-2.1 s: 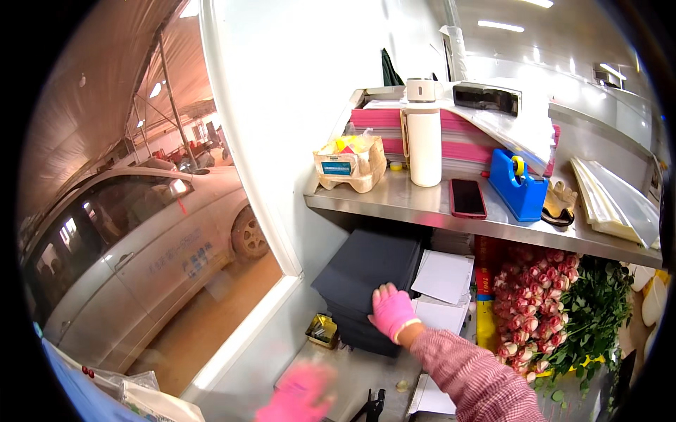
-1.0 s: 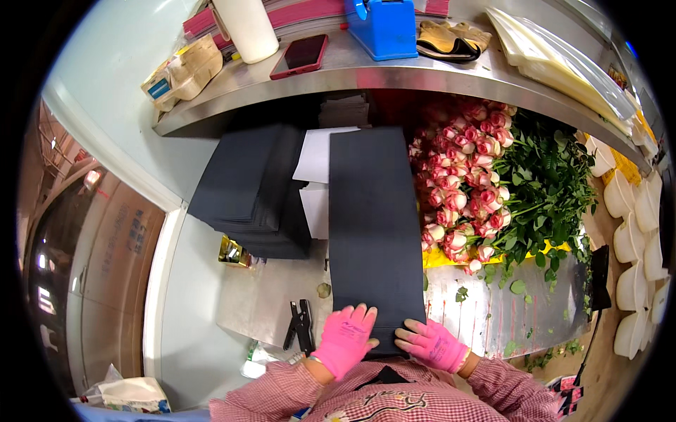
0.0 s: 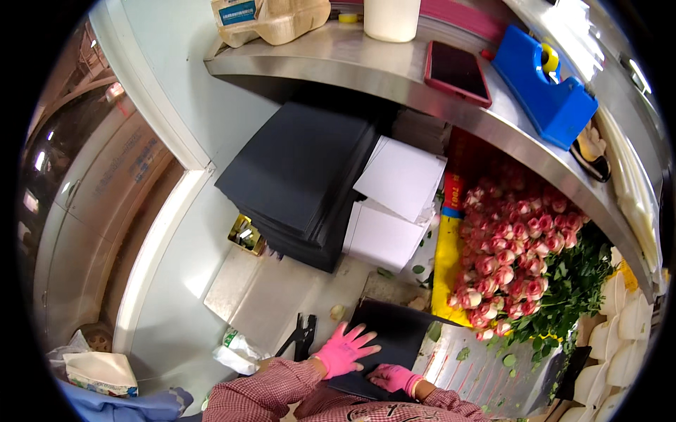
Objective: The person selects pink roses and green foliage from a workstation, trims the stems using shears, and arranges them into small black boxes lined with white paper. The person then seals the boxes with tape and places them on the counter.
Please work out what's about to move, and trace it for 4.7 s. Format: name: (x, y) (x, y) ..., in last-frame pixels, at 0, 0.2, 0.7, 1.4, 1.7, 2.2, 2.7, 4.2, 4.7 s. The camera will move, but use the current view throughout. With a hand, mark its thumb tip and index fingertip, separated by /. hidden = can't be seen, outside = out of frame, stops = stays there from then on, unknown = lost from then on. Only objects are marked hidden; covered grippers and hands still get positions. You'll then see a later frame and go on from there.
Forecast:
black corrugated wrapping sheet: (389, 341) (379, 363) (390, 354) stops
white paper sheet: (400, 178) (400, 178) (426, 165) (386, 345) (385, 329) stops
pink rose with leafy stem: hidden hidden hidden hidden (520, 311) (617, 307) (606, 306) (425, 372) (390, 370)
left hand: (360, 367)/(378, 346) (355, 368)/(371, 347) (355, 375)/(368, 353) (369, 367)/(382, 341) (365, 353)/(378, 327) (354, 357)/(369, 337) (354, 359)/(368, 341) (351, 360)/(369, 342) (364, 354)/(371, 346)
right hand: (371, 382)/(366, 377) (387, 349)/(380, 325) (446, 226)/(452, 202) (392, 351)/(407, 358) (505, 320)/(505, 311) (619, 311)/(622, 302) (606, 302)/(612, 291) (416, 374)/(418, 363) (380, 367)/(379, 363)

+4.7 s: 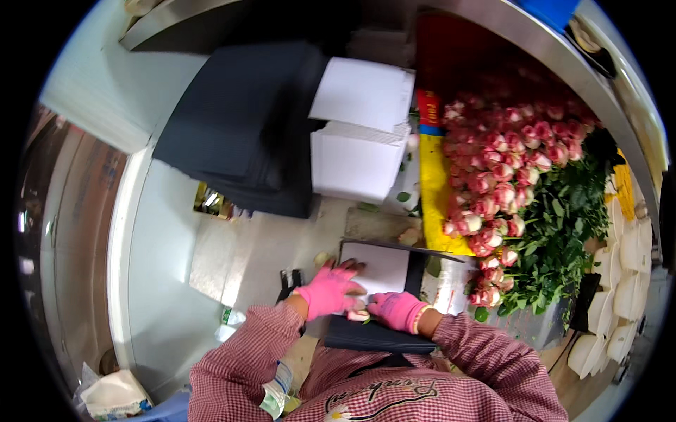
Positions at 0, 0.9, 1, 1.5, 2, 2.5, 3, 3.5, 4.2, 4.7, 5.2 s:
pink rose with leafy stem: (386, 319) (428, 319) (428, 319) (428, 319) (428, 319) (428, 319) hidden hidden hidden hidden hidden
pink rose with leafy stem: hidden (605, 253) (604, 266) (388, 303) (410, 309) (410, 309) (410, 309) (410, 309) hidden hidden hidden
small bunch of pink roses: hidden hidden hidden hidden (490, 273) (520, 290) (516, 214) hidden hidden hidden hidden
pink rose with leafy stem: hidden hidden hidden hidden hidden hidden hidden (537, 188) (399, 300) (422, 298) (422, 298)
left hand: (353, 307)/(359, 295) (352, 312)/(349, 302) (350, 313)/(347, 303) (354, 318)/(355, 280) (358, 300)/(357, 289) (354, 298)/(354, 286) (357, 298)/(357, 285) (357, 298)/(357, 284) (358, 309)/(348, 270) (355, 305)/(358, 280) (355, 304)/(358, 281)
right hand: (375, 317)/(373, 312) (600, 255)/(600, 247) (599, 264)/(598, 261) (371, 308)/(372, 300) (489, 293)/(492, 271) (522, 287)/(521, 281) (513, 208)/(541, 175) (535, 182)/(536, 168) (371, 301)/(375, 290) (445, 260)/(442, 243) (646, 218)/(645, 203)

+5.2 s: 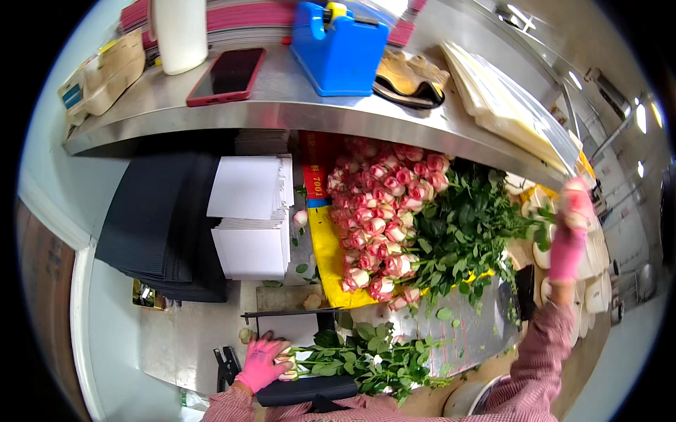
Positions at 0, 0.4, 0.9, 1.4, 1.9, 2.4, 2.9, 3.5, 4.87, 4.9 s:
white paper sheet: (243, 188) (243, 188) (243, 188) (243, 188) (243, 188) (243, 188) (243, 188) (243, 200) (304, 347) (303, 345)
pink rose with leafy stem: (560, 213) (327, 342) (336, 340) (357, 341) (357, 341) hidden hidden hidden hidden hidden
pink rose with leafy stem: hidden hidden hidden (487, 239) (522, 206) (320, 336) (318, 339) (323, 340) hidden hidden
left hand: (287, 366)/(285, 346) (288, 372)/(285, 350) (293, 364)/(293, 344) (283, 365)/(281, 346) (290, 363)/(288, 343) (292, 372)/(289, 352) (283, 362)/(283, 350) (271, 354)/(283, 344) (289, 372)/(296, 345) (289, 372)/(296, 345)
right hand: (544, 217)/(540, 202) (310, 347)/(303, 339) (313, 339)/(303, 329) (487, 239)/(485, 227) (526, 202)/(524, 187) (302, 339)/(303, 332) (297, 334)/(300, 333) (267, 236)/(266, 204) (323, 325)/(335, 322) (322, 325)/(334, 322)

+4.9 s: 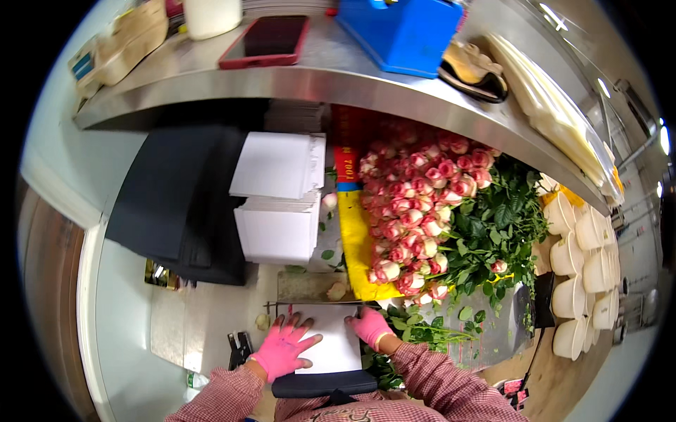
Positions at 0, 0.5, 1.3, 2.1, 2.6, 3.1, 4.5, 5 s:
pink rose with leafy stem: (499, 267) (509, 257) (506, 211) (371, 369) (351, 362) (346, 367) stops
pink rose with leafy stem: hidden hidden hidden hidden hidden (473, 242) (347, 356) (347, 356)
left hand: (309, 365)/(319, 338) (308, 359)/(315, 334) (309, 364)/(314, 340) (298, 371)/(313, 354) (318, 371)/(315, 359) (310, 379)/(307, 368) (309, 360)/(308, 347) (311, 360)/(310, 350)
right hand: (346, 319)/(358, 315) (511, 267)/(513, 257) (512, 213)/(516, 196) (366, 375)/(368, 366) (334, 373)/(336, 364) (475, 245)/(480, 239) (477, 243)/(480, 226) (456, 263)/(448, 252)

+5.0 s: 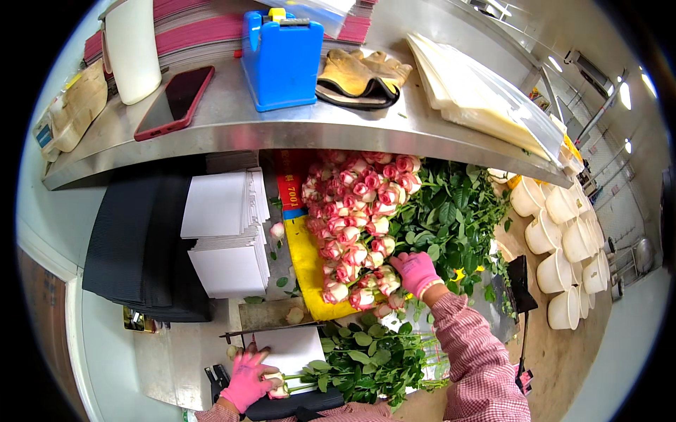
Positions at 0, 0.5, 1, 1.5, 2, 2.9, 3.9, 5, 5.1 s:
white paper sheet: (214, 205) (214, 205) (214, 205) (214, 205) (214, 205) (214, 205) (214, 205) (209, 220) (208, 221)
bunch of three pink roses: (410, 274) (411, 257) (472, 226) (350, 389) (312, 375) (301, 354) (298, 351) (285, 366) (285, 366)
left hand: (279, 382)/(277, 373) (277, 382)/(275, 371) (278, 385)/(275, 371) (280, 394)/(277, 382) (288, 393)/(275, 366) (289, 393)/(283, 372) (250, 374)/(270, 362) (261, 381)/(277, 370) (260, 383)/(276, 371)
right hand: (406, 269)/(396, 260) (408, 257)/(401, 242) (468, 222)/(469, 209) (346, 389)/(329, 375) (311, 377)/(298, 366) (300, 356)/(297, 342) (291, 371)/(290, 366) (239, 253)/(235, 222) (242, 249)/(236, 225)

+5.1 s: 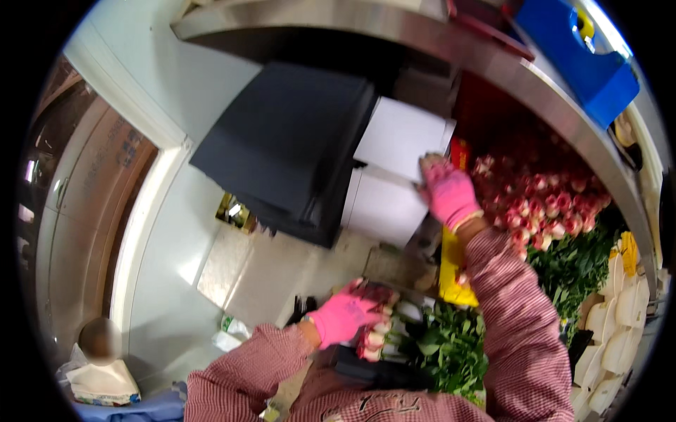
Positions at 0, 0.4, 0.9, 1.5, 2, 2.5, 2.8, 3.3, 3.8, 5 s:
black corrugated wrapping sheet: (382, 367) (382, 367) (382, 367) (382, 367) (381, 360) (393, 347) (390, 341) (397, 325) (392, 331) (394, 321)
white paper sheet: (402, 138) (461, 119) (393, 336) (383, 342) (384, 339) (349, 322) (349, 322) hidden hidden hidden
black plier stapler: (302, 309) (302, 309) (302, 309) (302, 309) (302, 309) (302, 309) (302, 309) (302, 309) (302, 309) (328, 319)
left hand: (364, 323)/(388, 317) (360, 319)/(383, 313) (368, 319)/(383, 300) (380, 345)/(407, 322) (375, 342)/(405, 321) (359, 333)/(372, 313) (375, 328)/(363, 316) (376, 326)/(365, 318) (372, 327)/(359, 316) (310, 329)/(323, 308)
right hand: (424, 183)/(428, 157) (516, 181)/(517, 155) (429, 328)/(434, 327) (417, 326)/(426, 326) (404, 367)/(405, 350) (401, 335)/(404, 325) (394, 325)/(395, 309) (397, 339)/(396, 327) (388, 330)/(384, 308) (381, 316)/(383, 289)

